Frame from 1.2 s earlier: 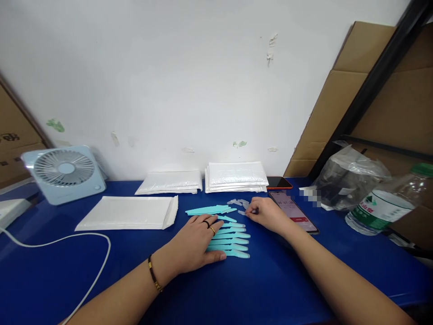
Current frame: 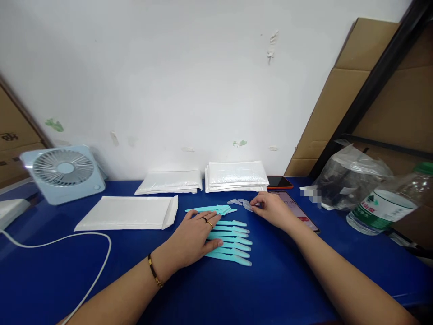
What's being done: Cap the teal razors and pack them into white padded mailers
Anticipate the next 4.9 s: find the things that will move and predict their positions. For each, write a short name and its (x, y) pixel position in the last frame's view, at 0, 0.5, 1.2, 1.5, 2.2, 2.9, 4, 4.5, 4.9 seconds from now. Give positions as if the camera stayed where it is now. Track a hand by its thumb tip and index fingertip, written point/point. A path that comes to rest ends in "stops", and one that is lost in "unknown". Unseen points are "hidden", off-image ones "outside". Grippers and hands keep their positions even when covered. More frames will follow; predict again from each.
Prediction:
teal razor: hidden (220, 215) (218, 215) (218, 215) (218, 228) stops
clear razor cap: (249, 208) (245, 217) (237, 212) (234, 215) (232, 229) (240, 223) hidden hidden hidden
clear razor cap: hidden hidden hidden hidden (242, 202) (242, 202) (236, 207) (233, 210) (233, 216)
left hand: (223, 241)/(226, 216) (209, 227)/(216, 218) (213, 217)/(214, 216) (212, 218)/(213, 218) (216, 229)/(217, 224) (211, 228)/(212, 232) (207, 214)/(213, 208) (203, 213)/(204, 216) (211, 216)/(211, 220)
right hand: (254, 207)/(252, 207) (253, 216)/(251, 219) (247, 212)/(247, 215) (243, 217)/(241, 222) (239, 227)/(239, 228) (248, 209)/(247, 211) (237, 206)/(236, 204) (241, 209)/(238, 213) (237, 214)/(233, 218)

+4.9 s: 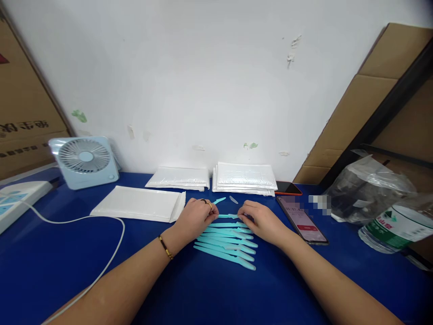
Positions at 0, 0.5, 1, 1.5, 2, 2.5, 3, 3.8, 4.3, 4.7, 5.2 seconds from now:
bunch of teal razors: (226, 246) (226, 246) (226, 246) (226, 246) (226, 246) (226, 246) (226, 241) (239, 237) (249, 227) (250, 230) (241, 223)
teal razor: (216, 202) (215, 203) (218, 205) (215, 206) (218, 212) (220, 212) (222, 213) hidden hidden hidden hidden
clear razor cap: (239, 217) (248, 206) (239, 218) (241, 218) hidden hidden hidden hidden hidden hidden hidden
clear razor cap: (233, 200) (233, 200) (233, 200) (232, 200) (228, 210) (236, 211) hidden hidden hidden hidden hidden
left hand: (217, 214)/(217, 218) (214, 214)/(213, 218) (214, 214)/(214, 219) (208, 207)/(211, 205) (210, 210)/(214, 212) (210, 210)/(213, 211) (220, 221)/(219, 207) (228, 235)/(229, 222) (246, 221)/(246, 205) unknown
right hand: (244, 215)/(240, 219) (251, 205)/(248, 206) (242, 218)/(239, 220) (235, 201)/(233, 200) (233, 210)/(231, 209) (239, 213)/(237, 212) (234, 223)/(229, 205) (240, 231)/(237, 213) (243, 204)/(241, 178) (224, 206)/(226, 206) (229, 199)/(225, 199)

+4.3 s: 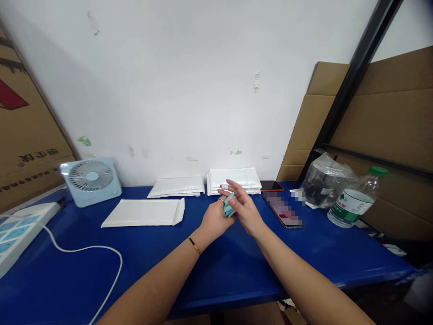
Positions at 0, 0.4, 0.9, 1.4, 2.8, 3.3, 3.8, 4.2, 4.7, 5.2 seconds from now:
bunch of teal razors: (228, 207) (225, 205) (224, 207) (230, 210) (243, 200) (245, 194) (234, 182) hidden hidden hidden
white padded mailer: (144, 213) (144, 213) (144, 213) (144, 213) (153, 216) (206, 209) (209, 201) (211, 199) (224, 233) (214, 255)
right hand: (229, 198)/(228, 181) (217, 202)/(218, 203) (220, 198)/(217, 197) (217, 207)/(219, 214) (240, 184)/(242, 196) (243, 184)/(236, 190) (237, 184)/(242, 163) (243, 179)/(231, 166) (252, 240)/(245, 239) (263, 323)/(242, 298)

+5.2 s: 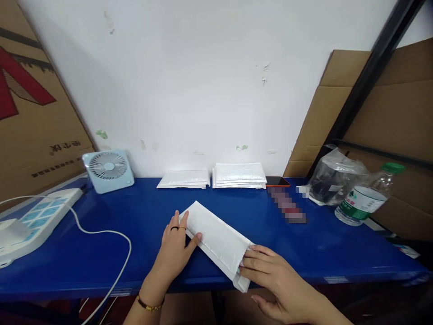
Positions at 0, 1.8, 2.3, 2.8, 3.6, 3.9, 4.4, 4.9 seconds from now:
white padded mailer: (216, 241) (184, 171) (182, 171) (187, 172) stops
white padded mailer: (239, 172) (239, 172) (239, 172) (237, 171) (231, 214) (229, 208) (215, 196) (211, 191)
left hand: (198, 234)/(188, 213) (174, 231)/(175, 221) unknown
right hand: (259, 301)/(240, 278) (200, 164)/(204, 164) (200, 167)/(203, 163) (254, 163)/(259, 164) (257, 232)/(249, 219) (263, 212)/(255, 214) (255, 216)/(244, 197) unknown

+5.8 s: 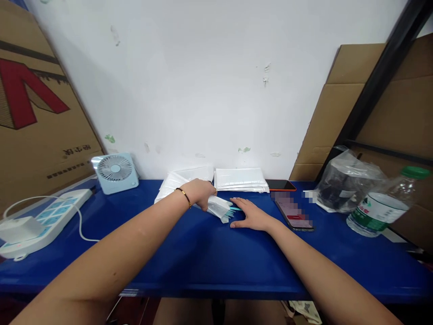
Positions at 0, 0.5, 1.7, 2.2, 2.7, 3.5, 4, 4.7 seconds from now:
white padded mailer: (203, 200) (204, 210) (171, 176) (155, 167) (185, 195) (169, 205) (163, 196) (171, 204)
bunch of teal razors: (231, 212) (234, 211) (216, 209) (213, 212) (219, 215) (218, 218) hidden hidden
left hand: (204, 210)/(214, 198) (190, 227)/(210, 198) (179, 182)/(189, 169) (151, 165)/(157, 153) (189, 212)/(191, 185) (198, 212)/(201, 195) (182, 203)/(184, 199) (207, 215)/(206, 217)
right hand: (234, 227)/(230, 199) (233, 220)/(230, 199) (230, 218)/(225, 204) (230, 218)/(224, 204) (240, 211)/(236, 195) (240, 232)/(232, 203) unknown

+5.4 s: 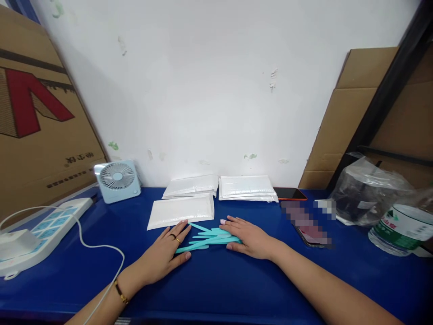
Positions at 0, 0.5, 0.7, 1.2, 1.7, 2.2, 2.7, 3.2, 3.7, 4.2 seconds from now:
white padded mailer: (181, 210) (181, 210) (181, 210) (181, 210) (181, 210) (167, 207) stops
bunch of teal razors: (211, 238) (223, 237) (234, 234) (238, 238) (235, 240) stops
teal razor: hidden hidden hidden (239, 215) (234, 228) (234, 225) (225, 214) (227, 219) stops
teal razor: hidden hidden hidden hidden hidden hidden (237, 232) (235, 231) (227, 217) (229, 216)
clear razor cap: hidden hidden hidden hidden (247, 225) (247, 224) (246, 215) stops
clear razor cap: hidden hidden hidden hidden hidden hidden hidden (250, 231) (256, 218) hidden
left hand: (187, 252)/(193, 226) (216, 253)/(216, 224) (228, 247)/(229, 226) (232, 257)/(236, 216) (219, 225)/(223, 219) (205, 215)/(206, 209) (218, 216)/(217, 218) (224, 231)/(220, 231) (213, 216)/(211, 217) (221, 226)/(217, 228)
right hand: (229, 247)/(220, 226) (239, 244)/(230, 215) (251, 204)/(243, 206) (248, 235)/(243, 215) (251, 227)/(248, 224) (251, 223)/(252, 225) (250, 216)/(250, 217) (249, 227)/(249, 228) (254, 220)/(255, 220) (249, 230)/(252, 229)

